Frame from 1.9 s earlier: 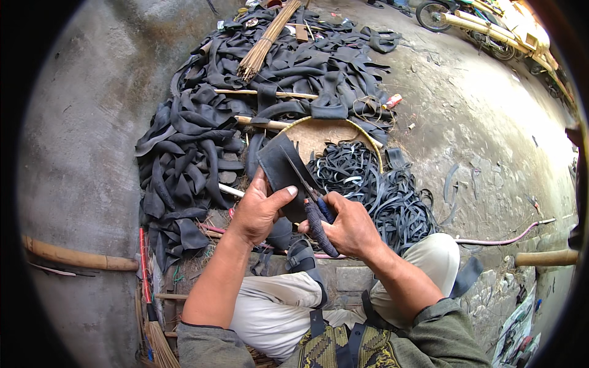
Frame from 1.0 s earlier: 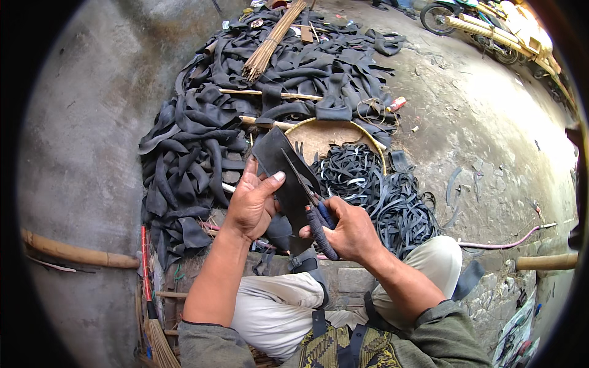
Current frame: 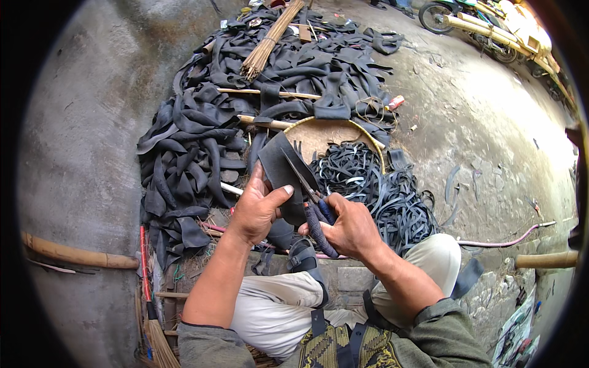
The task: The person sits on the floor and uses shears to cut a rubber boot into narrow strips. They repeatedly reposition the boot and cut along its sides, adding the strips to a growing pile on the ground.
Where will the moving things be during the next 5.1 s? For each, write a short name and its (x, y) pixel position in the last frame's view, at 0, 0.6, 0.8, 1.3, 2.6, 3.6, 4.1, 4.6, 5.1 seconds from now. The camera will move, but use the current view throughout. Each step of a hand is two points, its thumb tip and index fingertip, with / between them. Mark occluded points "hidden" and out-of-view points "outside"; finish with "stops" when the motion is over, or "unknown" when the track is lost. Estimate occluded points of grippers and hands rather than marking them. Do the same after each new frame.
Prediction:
shears with wrapped handles: (311, 196) (312, 197) (310, 202) (310, 197) (305, 197) (314, 188) (412, 135) (394, 145) (311, 213)
long black rubber piece: (281, 167) (270, 157) (264, 157) (266, 156) (269, 166) (272, 177) (342, 196) (311, 163) (255, 168)
left hand: (289, 185)/(281, 154) (293, 192)/(282, 159) (281, 179)/(271, 153) (285, 182)/(279, 159) (279, 177)/(276, 159) (274, 175)/(272, 161) (319, 234)/(324, 228) (288, 195)/(299, 178) (251, 167)/(246, 152)
right hand: (299, 230)/(327, 211) (299, 229)/(330, 208) (298, 235)/(330, 215) (298, 231)/(330, 210) (295, 231)/(326, 208) (298, 217)/(314, 197) (380, 151)/(386, 143) (378, 153)/(378, 159) (309, 238)/(315, 229)

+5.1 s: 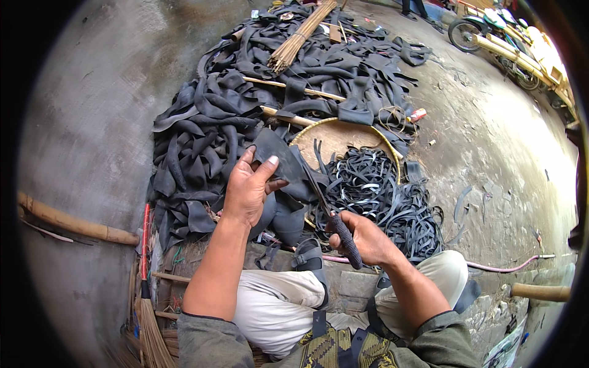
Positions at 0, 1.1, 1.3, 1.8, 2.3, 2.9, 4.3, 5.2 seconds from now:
shears with wrapped handles: (329, 213) (326, 209) (325, 209) (326, 207) (328, 206) (332, 199) (326, 207) (328, 203)
long black rubber piece: (280, 161) (291, 163) (290, 161) (298, 162) (298, 159) (309, 169) (302, 163) (306, 166)
left hand: (277, 159)/(272, 143) (302, 176)/(297, 152) (302, 177)/(299, 154) (308, 175)/(307, 155) (310, 175)/(310, 152) (316, 181)/(317, 159) (307, 176)/(309, 151) (312, 185)/(314, 159)
right hand: (325, 238)/(331, 230) (317, 237)/(326, 227) (315, 236)/(326, 229) (315, 231)/(329, 227) stops

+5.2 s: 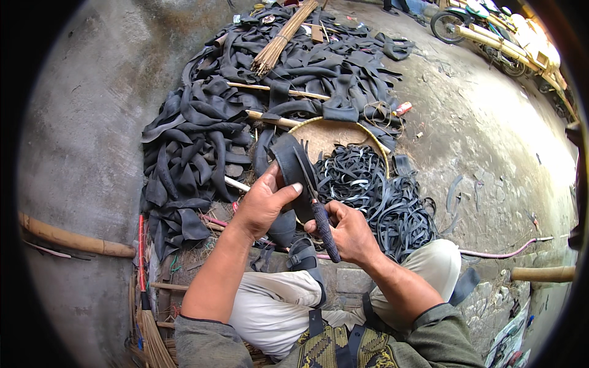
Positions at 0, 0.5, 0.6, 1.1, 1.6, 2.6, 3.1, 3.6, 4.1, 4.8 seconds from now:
long black rubber piece: (291, 166) (291, 165) (290, 163) (290, 165) (294, 171) (275, 154) (275, 154) (277, 158) (280, 162) (298, 174)
left hand: (298, 184)/(299, 158) (298, 182)/(295, 155) (291, 176)/(287, 150) (292, 178)/(288, 153) (297, 188)/(294, 161) (292, 185)/(290, 164) (288, 180)/(287, 162) (285, 176)/(284, 158) (283, 173)/(282, 156) (299, 182)/(295, 161)
right hand: (303, 225)/(320, 224) (302, 225)/(320, 222) (300, 229)/(319, 224) (300, 228)/(321, 225) (303, 226)/(325, 218) (300, 232)/(331, 210) (300, 231)/(332, 210) (300, 231)/(332, 214) (300, 232)/(331, 216) (301, 220)/(331, 208)

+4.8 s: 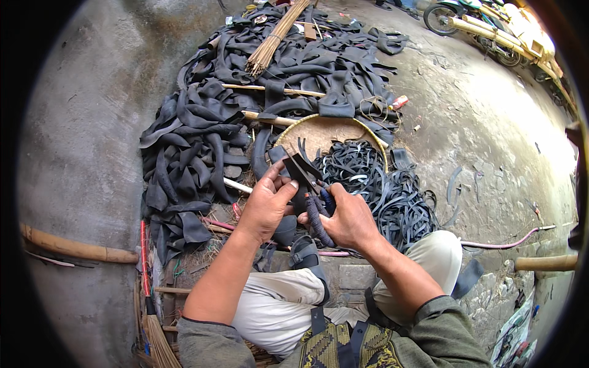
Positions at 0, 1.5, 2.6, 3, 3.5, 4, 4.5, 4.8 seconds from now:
shears with wrapped handles: (313, 193) (448, 133) (312, 208) (316, 210) (310, 209) (313, 207) stops
long black rubber piece: (294, 172) (333, 177) (267, 164) (264, 165) (271, 167) (278, 167) (278, 166) (286, 168)
left hand: (295, 180)/(292, 159) (293, 204)/(300, 205) (272, 175)/(268, 157) (273, 176)/(271, 158) (278, 177)/(279, 160) (285, 177)/(289, 162) stops
right hand: (299, 218)/(330, 205) (428, 133)/(423, 137) (308, 236)/(315, 226) (311, 237)/(316, 233) (305, 235)/(315, 228) (305, 232)/(316, 225) (301, 230)/(315, 223) (304, 230)/(319, 226)

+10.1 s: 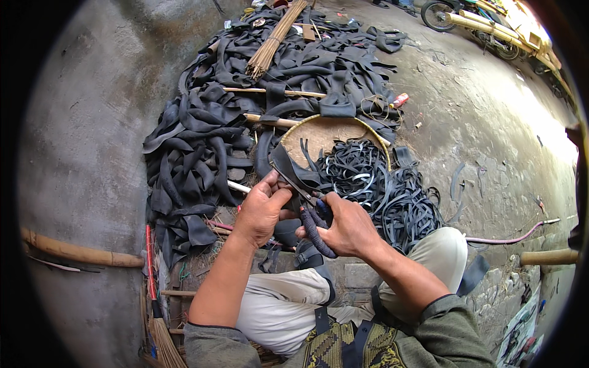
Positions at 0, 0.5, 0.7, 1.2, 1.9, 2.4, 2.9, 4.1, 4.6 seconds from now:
shears with wrapped handles: (310, 201) (310, 202) (311, 202) (310, 201) (307, 204) (312, 200) (396, 146) (414, 129) (413, 149)
long black rubber piece: (284, 167) (282, 165) (283, 165) (284, 168) (289, 185) (291, 170) (265, 152) hidden hidden
left hand: (289, 185)/(293, 170) (286, 183)/(289, 163) (287, 182)/(289, 163) (289, 181)/(291, 165) (284, 179)/(283, 157) (304, 198)/(314, 185) (278, 162)/(286, 155) (269, 193)/(267, 195) (299, 226)/(287, 219)
right hand: (298, 234)/(326, 210) (297, 234)/(326, 210) (300, 233)/(328, 215) (299, 232)/(329, 213) (297, 231)/(325, 214) (303, 226)/(325, 217) (384, 158)/(379, 171) (389, 137)/(394, 151) (392, 163)/(407, 167)

